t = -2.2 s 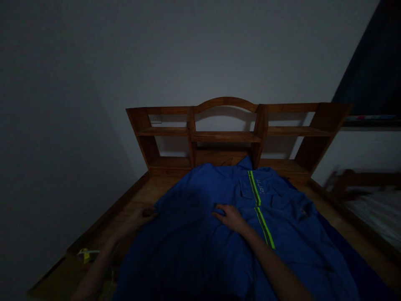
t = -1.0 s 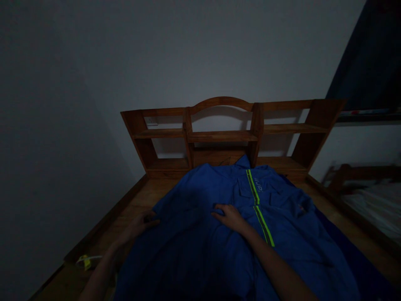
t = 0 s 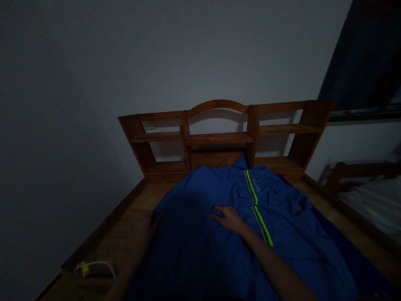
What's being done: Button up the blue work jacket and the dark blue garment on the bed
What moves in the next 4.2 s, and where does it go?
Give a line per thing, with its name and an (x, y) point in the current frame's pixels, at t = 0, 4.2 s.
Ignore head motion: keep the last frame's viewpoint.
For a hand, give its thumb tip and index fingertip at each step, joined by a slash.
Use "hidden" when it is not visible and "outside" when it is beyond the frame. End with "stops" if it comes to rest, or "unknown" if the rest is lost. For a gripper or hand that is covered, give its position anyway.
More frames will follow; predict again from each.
blue work jacket with thin reflective stripe: (228, 238) (133, 206)
dark blue garment with wide reflective stripe: (343, 249) (297, 239)
left hand: (161, 215)/(159, 215) (223, 243)/(225, 227)
right hand: (212, 215)/(213, 214) (279, 244)/(280, 227)

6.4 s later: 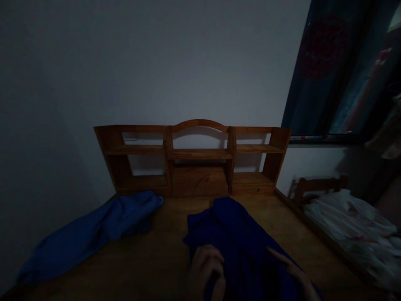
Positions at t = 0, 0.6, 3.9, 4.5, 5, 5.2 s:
dark blue garment with wide reflective stripe: (244, 251) (238, 260) (220, 252) (219, 247) stops
left hand: (223, 273)/(225, 275) (199, 234)/(196, 235) (165, 248)/(174, 242) (174, 252)/(183, 245) stops
right hand: (285, 260)/(270, 251) (264, 214)/(261, 213) unknown

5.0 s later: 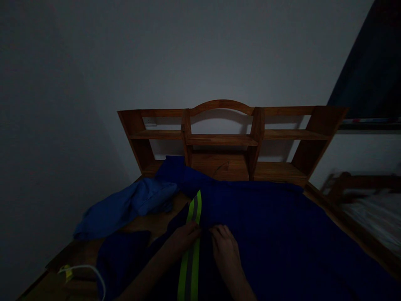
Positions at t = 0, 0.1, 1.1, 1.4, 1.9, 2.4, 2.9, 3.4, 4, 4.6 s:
dark blue garment with wide reflective stripe: (241, 237) (240, 236) (240, 237) (239, 237) (239, 238) (239, 238) (241, 239) (240, 242) (244, 246) (239, 232)
left hand: (197, 236)/(203, 232) (197, 235)/(202, 231) (198, 236)/(204, 233) (197, 238)/(203, 235) (198, 238)/(206, 232) (199, 234)/(205, 231) (199, 232)/(203, 231) (197, 229)/(201, 227) (241, 246)/(241, 233) (238, 233)/(239, 230)
right hand: (217, 236)/(208, 230) (217, 236)/(208, 230) (213, 233)/(208, 235) (212, 232)/(208, 234) (212, 233)/(211, 236) (213, 233)/(211, 236) (215, 234)/(211, 236) (250, 242)/(240, 228) (252, 238)/(246, 239) (251, 234)/(244, 232)

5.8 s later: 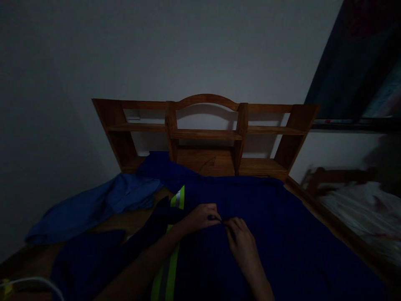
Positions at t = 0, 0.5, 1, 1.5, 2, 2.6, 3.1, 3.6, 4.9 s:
left hand: (220, 222)/(222, 221) (219, 226)/(224, 221) (218, 230)/(221, 229) (219, 227)/(222, 228) (219, 227)/(227, 224) (220, 226)/(226, 224) (219, 227)/(223, 226) (220, 228)/(223, 227) (225, 226)/(227, 222)
right hand: (231, 228)/(225, 226) (230, 228)/(225, 227) (232, 224)/(230, 228) (233, 225)/(229, 226) (234, 225)/(229, 226) (235, 225)/(230, 225) (234, 226)/(229, 226) (231, 227)/(227, 227) (233, 226)/(231, 215)

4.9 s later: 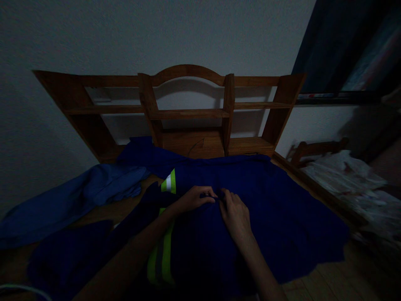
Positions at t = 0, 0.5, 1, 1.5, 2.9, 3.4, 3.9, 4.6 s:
dark blue garment with wide reflective stripe: (213, 207) (213, 207) (213, 207) (213, 206) (213, 206) (211, 208) (209, 214) (210, 209)
left hand: (215, 201)/(217, 198) (215, 207)/(216, 202) (215, 204)/(215, 202) (216, 200)/(212, 198) (209, 183)/(207, 180) (208, 186)/(207, 185) (242, 206)/(240, 192) (243, 196)/(246, 193)
right hand: (224, 201)/(221, 191) (222, 203)/(219, 201) (223, 201)/(221, 203) (223, 201)/(221, 203) (214, 205)/(214, 189) unknown

